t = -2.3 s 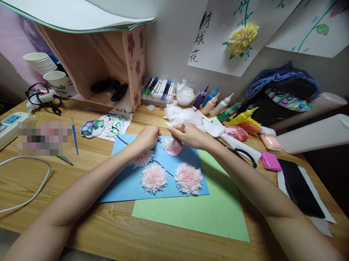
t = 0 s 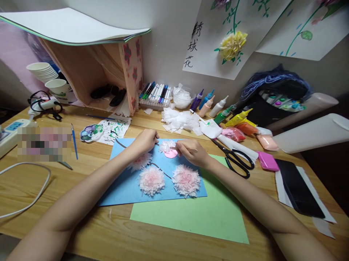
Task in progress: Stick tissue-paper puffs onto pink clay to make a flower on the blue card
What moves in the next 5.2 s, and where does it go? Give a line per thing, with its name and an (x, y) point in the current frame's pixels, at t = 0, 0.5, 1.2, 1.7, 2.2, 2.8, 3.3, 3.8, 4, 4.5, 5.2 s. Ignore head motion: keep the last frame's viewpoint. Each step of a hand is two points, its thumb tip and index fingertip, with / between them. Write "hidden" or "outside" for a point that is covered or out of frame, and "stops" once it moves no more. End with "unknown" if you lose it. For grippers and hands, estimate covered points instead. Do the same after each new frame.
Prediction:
wooden craft stick: (183, 149) (175, 134) (166, 121) (184, 134) (184, 150) (179, 150) (179, 149) (177, 154) (177, 154) (176, 141) (177, 143)
small white tissue square: hidden hidden hidden (168, 133) (153, 141) (158, 156) (167, 146) (167, 146) (167, 146) (166, 146) (164, 148)
left hand: (155, 140)/(157, 139) (155, 140)/(158, 139) (155, 140)/(158, 139) (166, 144)/(168, 130) (152, 143)/(151, 141) (158, 157)/(158, 156) (161, 149)/(162, 149) (161, 147)/(162, 147) (162, 148)/(162, 148) (161, 147)/(159, 150) (161, 147)/(159, 149)
right hand: (177, 144)/(181, 156) (161, 130)/(173, 146) (171, 128)/(170, 133) (173, 137)/(174, 133) (175, 146)/(179, 160) (170, 149)/(174, 159) (172, 148)/(177, 159) (167, 153)/(176, 161) (168, 150)/(175, 161) (162, 140)/(169, 151) (166, 147)/(167, 154)

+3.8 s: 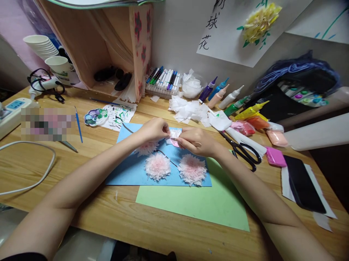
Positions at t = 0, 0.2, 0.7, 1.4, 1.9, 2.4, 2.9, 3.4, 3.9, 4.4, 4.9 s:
wooden craft stick: (185, 142) (186, 142) (186, 129) (188, 130) (185, 126) (210, 112) (188, 112) (190, 107) (211, 126) (219, 132) (204, 149)
small white tissue square: hidden hidden hidden hidden hidden hidden hidden (185, 106) (193, 125) (191, 149) (189, 150)
left hand: (168, 136)/(168, 136) (169, 137)/(168, 136) (167, 135)/(165, 138) (167, 136)/(165, 138) (168, 136)/(163, 139) (167, 127)/(162, 133) (167, 124)/(164, 129) (172, 122)/(169, 127) (189, 127)/(186, 123) (152, 129)/(148, 124) (129, 149)/(120, 145)
right hand: (176, 140)/(184, 150) (177, 138)/(183, 149) (172, 127)/(177, 139) (175, 133)/(175, 142) (173, 123)/(173, 136) (199, 109)/(197, 112) (186, 112)/(183, 112) (185, 111)/(186, 108) (193, 127)/(200, 122) (206, 132)/(210, 131) (192, 149)/(197, 147)

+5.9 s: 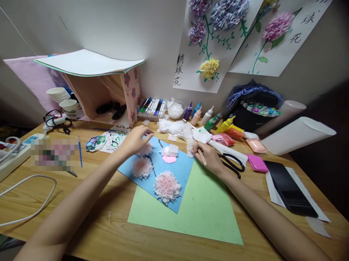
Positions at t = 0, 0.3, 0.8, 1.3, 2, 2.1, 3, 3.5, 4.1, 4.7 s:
wooden craft stick: (201, 154) (211, 152) (209, 155) (193, 167) (188, 161) (187, 160) (213, 148) (206, 152) (205, 159) (197, 155)
small white tissue square: (191, 148) (194, 145) (177, 163) (176, 158) (173, 154) (173, 154) hidden hidden hidden hidden
small white tissue square: hidden hidden hidden hidden hidden hidden (193, 146) (194, 146) (185, 155) (178, 154)
left hand: (152, 135)/(152, 136) (174, 146)/(170, 147) (177, 158)/(174, 161) (173, 155)/(173, 156) (156, 144)/(159, 142) stops
right hand: (195, 152)/(196, 153) (201, 146)/(204, 147) (206, 151)/(198, 151) (191, 163)/(188, 169) (189, 156)/(188, 165) (189, 153)/(188, 162) (204, 138)/(199, 146) (200, 151)/(200, 153) (196, 151)/(190, 154) (200, 145)/(191, 159)

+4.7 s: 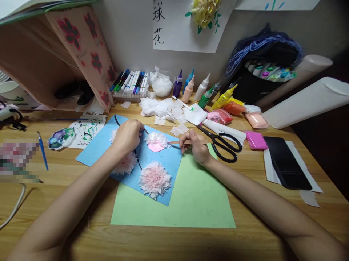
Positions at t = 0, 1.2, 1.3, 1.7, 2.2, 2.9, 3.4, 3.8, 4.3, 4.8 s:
wooden craft stick: (187, 142) (181, 136) (198, 133) (185, 136) (177, 139) (181, 157) (175, 160) (174, 157) (168, 146) (163, 127)
blue card with flowers: (136, 154) (136, 154) (136, 154) (134, 160) (140, 168) stops
small white tissue square: (176, 131) (176, 131) (176, 131) (175, 130) (158, 144) (157, 150) (158, 148) hidden hidden hidden
left hand: (137, 133)/(142, 131) (137, 133)/(143, 130) (137, 133)/(143, 130) (142, 133)/(145, 129) (147, 136)/(146, 136) (155, 147)/(155, 148) (156, 144)/(155, 145) (143, 133)/(145, 133) (139, 136)/(143, 134) (139, 136)/(143, 135)
right hand: (190, 130)/(180, 147) (186, 116)/(182, 137) (193, 120)/(186, 134) (180, 134)/(179, 136) (166, 144)/(171, 139) (179, 149)/(176, 163) (173, 156)/(171, 166) (170, 152)/(169, 162) (168, 135)/(171, 152) (151, 116)/(160, 135)

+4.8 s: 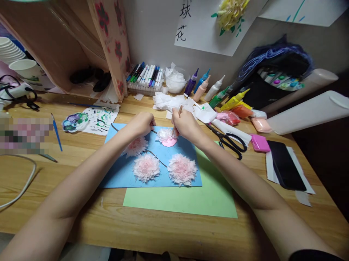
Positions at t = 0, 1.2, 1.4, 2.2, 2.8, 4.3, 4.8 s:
wooden craft stick: (178, 120) (207, 128) (198, 132) (185, 142) (179, 132) (178, 140) (173, 138)
blue card with flowers: (153, 156) (153, 156) (153, 156) (141, 165) (146, 161) stops
small white tissue square: hidden (191, 124) (181, 135) (159, 134) (157, 141) stops
left hand: (151, 127)/(154, 127) (165, 125)/(167, 127) (178, 139)/(181, 134) (156, 130)/(153, 131) (155, 137)/(154, 138) (161, 135)/(158, 137) (148, 135)/(149, 132)
right hand: (169, 107)/(175, 126) (199, 130)/(200, 131) (187, 134)/(193, 133) (182, 147)/(189, 141) (182, 137)/(177, 137) (180, 143)/(178, 141) (176, 140)/(173, 140)

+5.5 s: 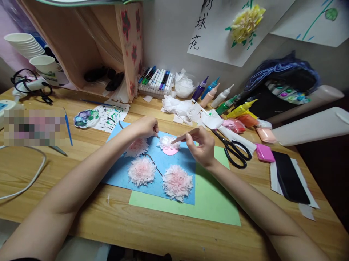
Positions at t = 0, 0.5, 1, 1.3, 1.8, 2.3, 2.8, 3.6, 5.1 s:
wooden craft stick: (185, 136) (206, 127) (186, 120) (198, 115) (188, 133) (187, 125) (179, 135) (183, 130) (175, 132)
small white tissue square: hidden (178, 117) (178, 117) (183, 114) (172, 148) (162, 146) (160, 155) (167, 133) (164, 133)
left hand: (155, 136)/(156, 133) (155, 136)/(156, 132) (156, 137)/(155, 132) (155, 136)/(155, 131) (161, 122)/(158, 124) (162, 143)/(159, 145) (158, 149)/(156, 151) (162, 137)/(160, 139) (151, 130)/(154, 131)
right hand: (186, 135)/(187, 138) (210, 124)/(208, 126) (184, 123)/(183, 125) (188, 119)/(188, 121) (177, 143)/(180, 143) (180, 123)/(178, 136) (172, 135)/(170, 141) (177, 128)/(173, 137) (170, 130)/(169, 138)

